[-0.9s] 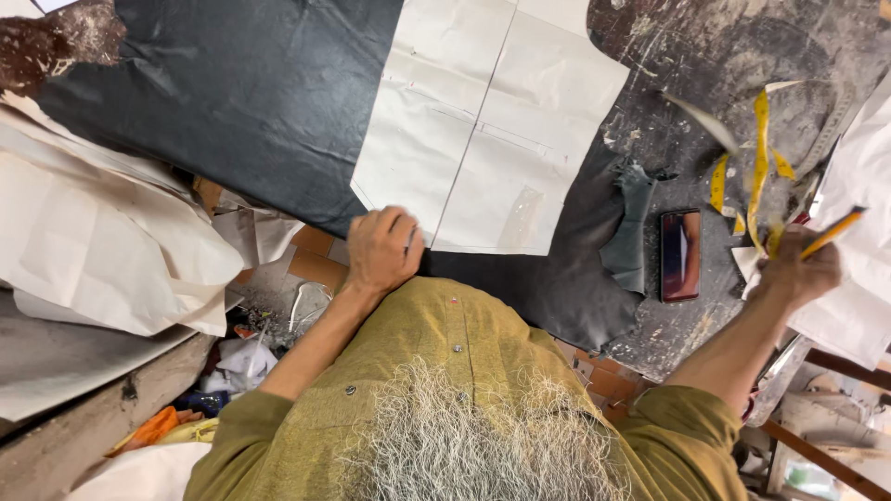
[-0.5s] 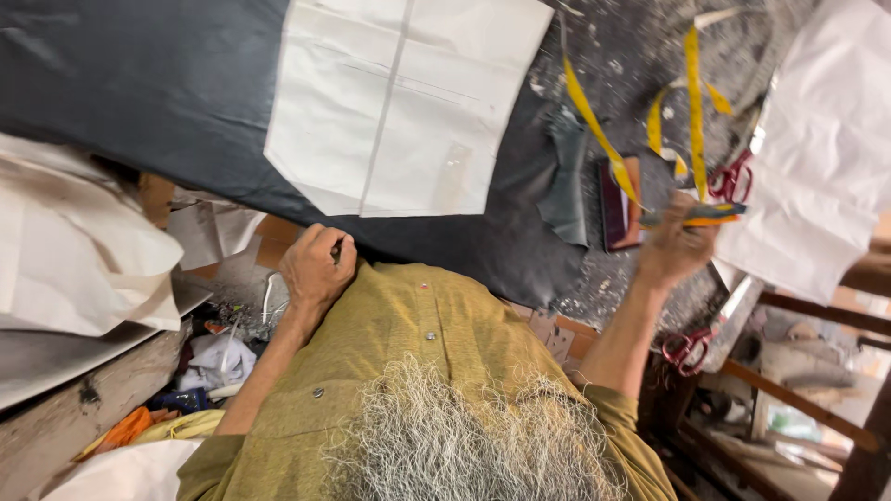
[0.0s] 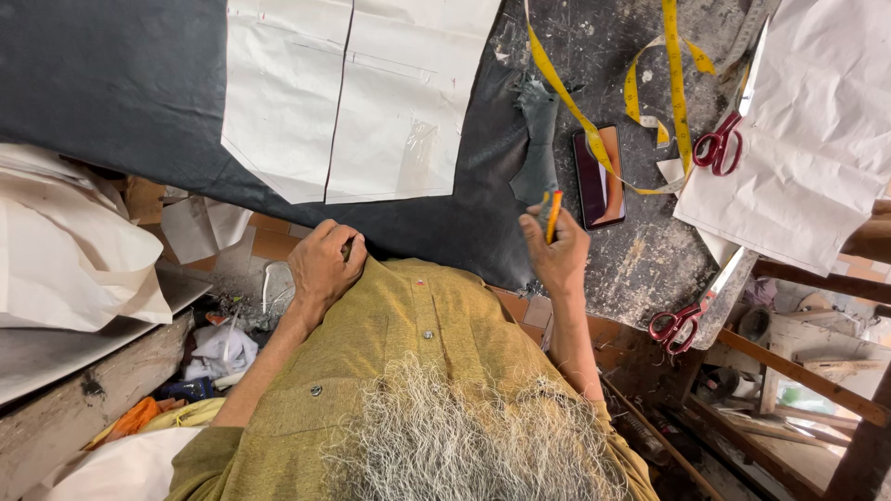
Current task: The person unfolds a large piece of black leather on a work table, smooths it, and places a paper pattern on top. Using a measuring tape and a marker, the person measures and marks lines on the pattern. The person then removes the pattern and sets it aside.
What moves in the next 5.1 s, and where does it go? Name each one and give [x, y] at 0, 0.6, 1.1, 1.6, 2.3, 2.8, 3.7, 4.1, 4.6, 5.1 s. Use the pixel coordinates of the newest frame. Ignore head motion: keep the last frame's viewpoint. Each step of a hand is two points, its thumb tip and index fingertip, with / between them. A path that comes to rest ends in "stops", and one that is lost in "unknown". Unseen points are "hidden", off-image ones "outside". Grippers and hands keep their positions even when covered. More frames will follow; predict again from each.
pencil and utility knife bunch: [551, 214] [502, 224] [495, 224] [462, 206] [421, 199] [446, 196] [580, 113] [612, 48] [503, 86] [594, 67]
yellow measuring tape: [665, 104] [665, 104] [665, 104] [665, 104] [665, 104] [665, 104] [665, 104] [663, 64] [665, 74] [665, 74]
long white paper pattern with angled corner: [283, 70] [283, 70] [283, 70] [283, 70] [283, 70] [283, 70] [283, 70] [283, 70] [284, 36] [150, 26]
white paper pattern with curved cutout: [406, 77] [406, 77] [406, 77] [406, 77] [406, 77] [406, 77] [406, 77] [406, 77] [414, 66] [499, 82]
left hand: [359, 236]/[354, 239] [356, 254]/[352, 257] [332, 218]/[330, 218] [256, 153]/[257, 153] [263, 169]/[266, 171] [256, 154]/[261, 159] [265, 137]/[263, 136] [286, 181]/[285, 177] [315, 107]/[300, 57] [242, 76]/[208, 25]
right hand: [525, 216]/[533, 214] [481, 232]/[495, 213] [469, 228]/[487, 215] [434, 209]/[433, 210] [399, 206]/[406, 198] [423, 200]/[428, 196] [552, 137]/[589, 107] [606, 71]/[629, 43] [468, 96]/[502, 91] [553, 88]/[574, 70]

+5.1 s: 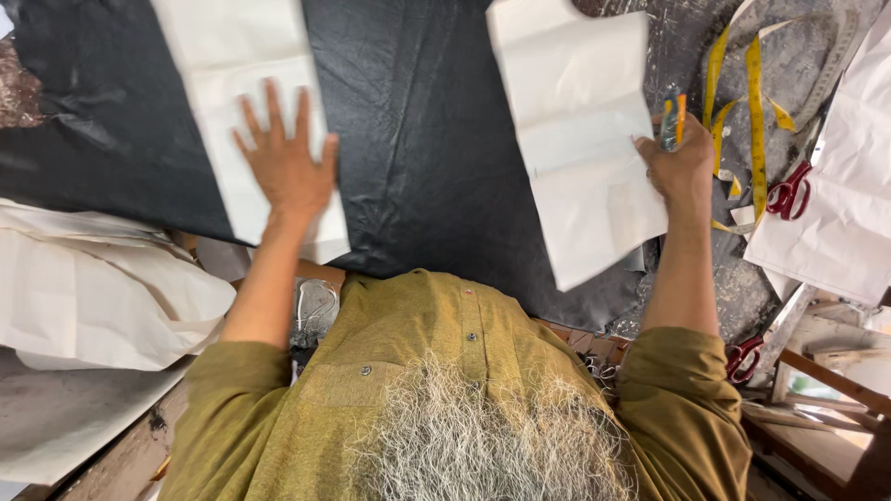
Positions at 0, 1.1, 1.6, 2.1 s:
pencil and utility knife bunch: [674, 122] outside stops
long white paper pattern with angled corner: [251, 95] [68, 76] stops
white paper pattern with curved cutout: [585, 139] [440, 107] stops
large black leather hide: [362, 125] [276, 105] [290, 97] [268, 90]
right hand: [632, 141]/[652, 124] [555, 56]/[584, 36] [586, 36]/[597, 59] [466, 117]/[488, 71]

